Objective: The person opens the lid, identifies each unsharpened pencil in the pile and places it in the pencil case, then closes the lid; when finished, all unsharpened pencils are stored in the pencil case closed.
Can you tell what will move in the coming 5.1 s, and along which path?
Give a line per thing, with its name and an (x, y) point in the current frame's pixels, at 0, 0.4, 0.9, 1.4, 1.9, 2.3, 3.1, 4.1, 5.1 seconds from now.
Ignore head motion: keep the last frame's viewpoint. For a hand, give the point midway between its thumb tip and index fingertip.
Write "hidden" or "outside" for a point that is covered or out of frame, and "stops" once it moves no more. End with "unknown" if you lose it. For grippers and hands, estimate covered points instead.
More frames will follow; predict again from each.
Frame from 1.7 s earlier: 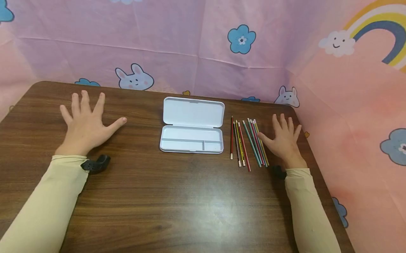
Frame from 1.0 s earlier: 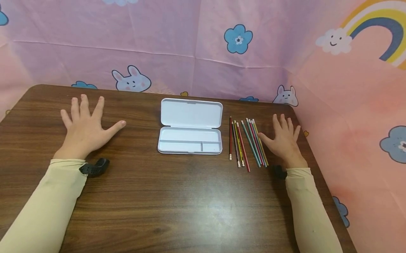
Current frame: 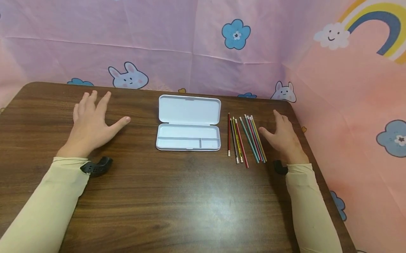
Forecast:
yellow striped pencil: (259, 138) (259, 138) (259, 138) (261, 139) (262, 139) (268, 139) (203, 127) (190, 135) (191, 136)
left hand: (112, 104) (143, 118) (156, 128) (157, 131) (160, 135) (160, 135) unknown
right hand: (261, 120) (257, 131) (254, 138) (254, 139) (257, 141) (262, 142) (205, 129) (189, 133) (192, 132)

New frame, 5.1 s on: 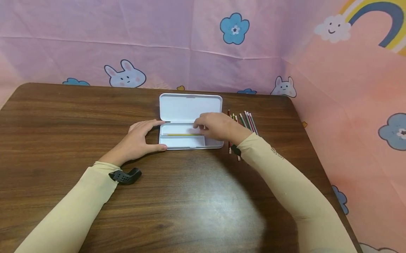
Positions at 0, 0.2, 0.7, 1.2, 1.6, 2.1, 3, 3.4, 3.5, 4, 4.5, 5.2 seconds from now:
green striped pencil: (256, 130) (256, 130) (256, 130) (259, 136) (258, 135) (261, 137) (265, 135) (260, 126) (255, 121) (220, 120) (193, 126) (190, 131)
right hand: (191, 131) (212, 125) (254, 135) (254, 137) (254, 137) (256, 140) (262, 139) (258, 131) (254, 127) (222, 125) (195, 128) (189, 131)

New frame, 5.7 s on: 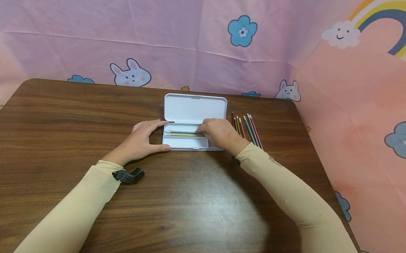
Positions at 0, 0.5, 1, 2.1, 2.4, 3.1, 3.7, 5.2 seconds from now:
red striped pencil: (256, 135) (256, 135) (256, 135) (256, 135) (256, 135) (259, 138) (259, 138) (267, 136)
right hand: (193, 132) (193, 131) (193, 132) (240, 122) (252, 130) (251, 137) (253, 138) (263, 141)

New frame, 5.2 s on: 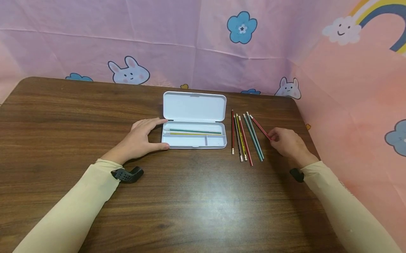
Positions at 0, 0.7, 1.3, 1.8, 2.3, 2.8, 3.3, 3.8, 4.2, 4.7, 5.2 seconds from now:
red striped pencil: (266, 134) (258, 119) (199, 124) (194, 128) stops
right hand: (263, 139) (254, 125) (201, 126) (194, 128) (193, 128) (192, 129) (193, 129) (238, 120) (253, 133) (250, 136) (255, 138)

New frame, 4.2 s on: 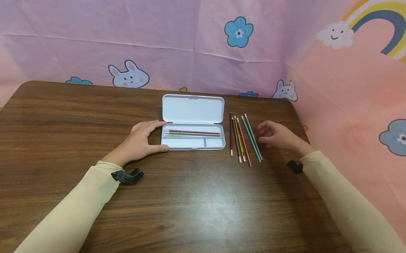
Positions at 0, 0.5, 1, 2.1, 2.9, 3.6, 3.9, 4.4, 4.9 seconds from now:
green striped pencil: (253, 137) (253, 137) (255, 136) (262, 137) (248, 126) (206, 126) (196, 126) (192, 128) (191, 129)
right hand: (251, 134) (248, 138) (253, 139) (261, 142) (249, 131) (209, 128) (201, 128) (196, 127) (194, 127)

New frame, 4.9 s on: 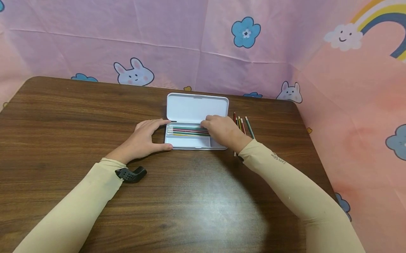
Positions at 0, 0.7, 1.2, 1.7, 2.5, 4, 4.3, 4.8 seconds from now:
teal striped pencil: (251, 131) (251, 131) (251, 131) (251, 131) (259, 140) (262, 139) (260, 135) (249, 126)
right hand: (198, 127) (199, 128) (204, 127) (236, 115) (250, 138) (256, 142) (255, 139) (246, 131)

